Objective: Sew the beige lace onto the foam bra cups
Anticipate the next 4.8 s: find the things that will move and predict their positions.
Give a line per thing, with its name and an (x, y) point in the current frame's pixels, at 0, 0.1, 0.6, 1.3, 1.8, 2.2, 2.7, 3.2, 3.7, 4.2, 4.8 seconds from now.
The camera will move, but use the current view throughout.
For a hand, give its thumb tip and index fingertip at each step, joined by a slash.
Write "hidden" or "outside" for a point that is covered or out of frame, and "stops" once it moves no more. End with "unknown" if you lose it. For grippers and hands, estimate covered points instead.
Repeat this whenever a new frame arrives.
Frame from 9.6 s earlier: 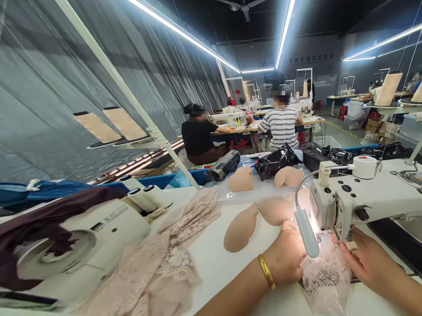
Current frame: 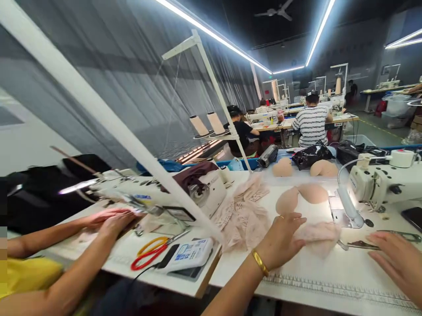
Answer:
beige lace piece: (319, 236) (323, 235) (325, 242) (320, 252) (325, 259) (326, 266) (330, 217) (317, 209) (313, 210) (314, 210) (327, 214)
beige foam bra cup: (287, 203) (287, 203) (287, 203) (287, 199) (317, 229) (331, 245) (334, 216) (321, 209) (319, 209) (320, 209) (331, 213)
left hand: (303, 242)/(306, 220) (316, 245)/(315, 222) (330, 238)/(320, 235) (297, 210)/(296, 200) (313, 217)/(312, 222) (347, 263)/(342, 220) (318, 219)/(315, 224) (330, 233)/(330, 237) (339, 232)/(338, 236) (340, 232)/(341, 235) (347, 225)/(349, 226)
right hand: (369, 255)/(363, 242) (359, 254)/(353, 243) (343, 233)/(349, 241) (341, 229)/(338, 232) (351, 223)/(341, 227) (340, 244)/(332, 234) (353, 231)/(340, 223) (353, 232)/(346, 238) (359, 236)/(349, 239) (362, 237)/(351, 242) (362, 226)/(352, 228)

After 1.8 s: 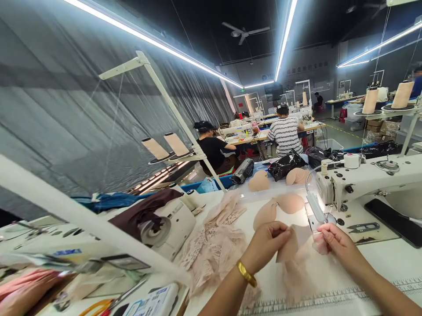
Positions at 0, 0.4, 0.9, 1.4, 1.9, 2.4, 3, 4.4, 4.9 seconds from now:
beige lace piece: (305, 272) (305, 280) (301, 229) (296, 220) (293, 221) (293, 222) (306, 222) hidden hidden
beige foam bra cup: (292, 243) (304, 258) (299, 229) (298, 220) (296, 220) (297, 220) (308, 221) hidden hidden
left hand: (289, 230)/(290, 236) (322, 271)/(316, 227) (291, 233)/(288, 239) (311, 242)/(310, 246) (317, 239)/(317, 244) (318, 239)/(320, 241) (324, 230)/(326, 230) unknown
right hand: (324, 228)/(317, 234) (316, 253)/(308, 244) (321, 238)/(308, 233) (329, 236)/(324, 243) (335, 239)/(327, 244) (337, 239)/(330, 247) (337, 228)/(329, 231) unknown

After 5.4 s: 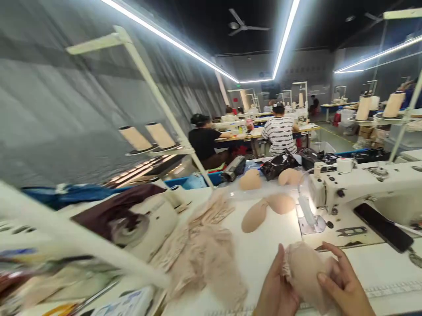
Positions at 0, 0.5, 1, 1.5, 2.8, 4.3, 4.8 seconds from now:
beige lace piece: (305, 274) (298, 270) (302, 267) (306, 263) (316, 260) (317, 252) (318, 241)
beige foam bra cup: (310, 275) (309, 271) (312, 268) (315, 266) (316, 246) (316, 242) (317, 237)
left hand: (285, 247)/(299, 252) (294, 250)/(298, 248) (298, 249)/(303, 250) (308, 243)/(310, 244) (312, 262)/(305, 260) (299, 245)/(301, 250) unknown
right hand: (320, 269)/(318, 242) (321, 269)/(321, 240) (321, 263)/(323, 237) (322, 262)/(323, 237) (326, 230)/(315, 228) (326, 248)/(319, 256) (332, 235)/(320, 235)

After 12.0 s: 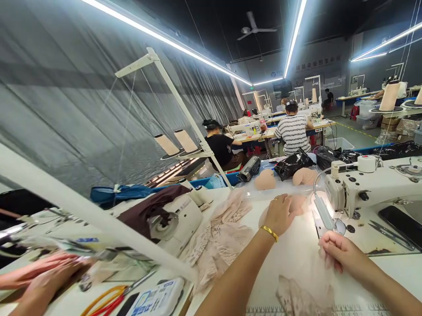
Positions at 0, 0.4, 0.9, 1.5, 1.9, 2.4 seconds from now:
beige lace piece: (307, 285) (307, 286) (307, 287) (312, 300) (301, 228) (299, 229)
beige foam bra cup: (296, 205) (299, 205) (285, 222) (312, 278) (303, 230) (305, 226)
left hand: (292, 211)/(292, 198) (297, 204)/(300, 206) (280, 220)/(280, 221) (321, 298)/(317, 263) (302, 251)/(300, 256) (322, 242)/(322, 249)
right hand: (319, 241)/(322, 251) (319, 240)/(322, 251) (319, 239)/(322, 251) (319, 263)/(319, 269) (328, 249)/(321, 258) (346, 242)/(334, 248)

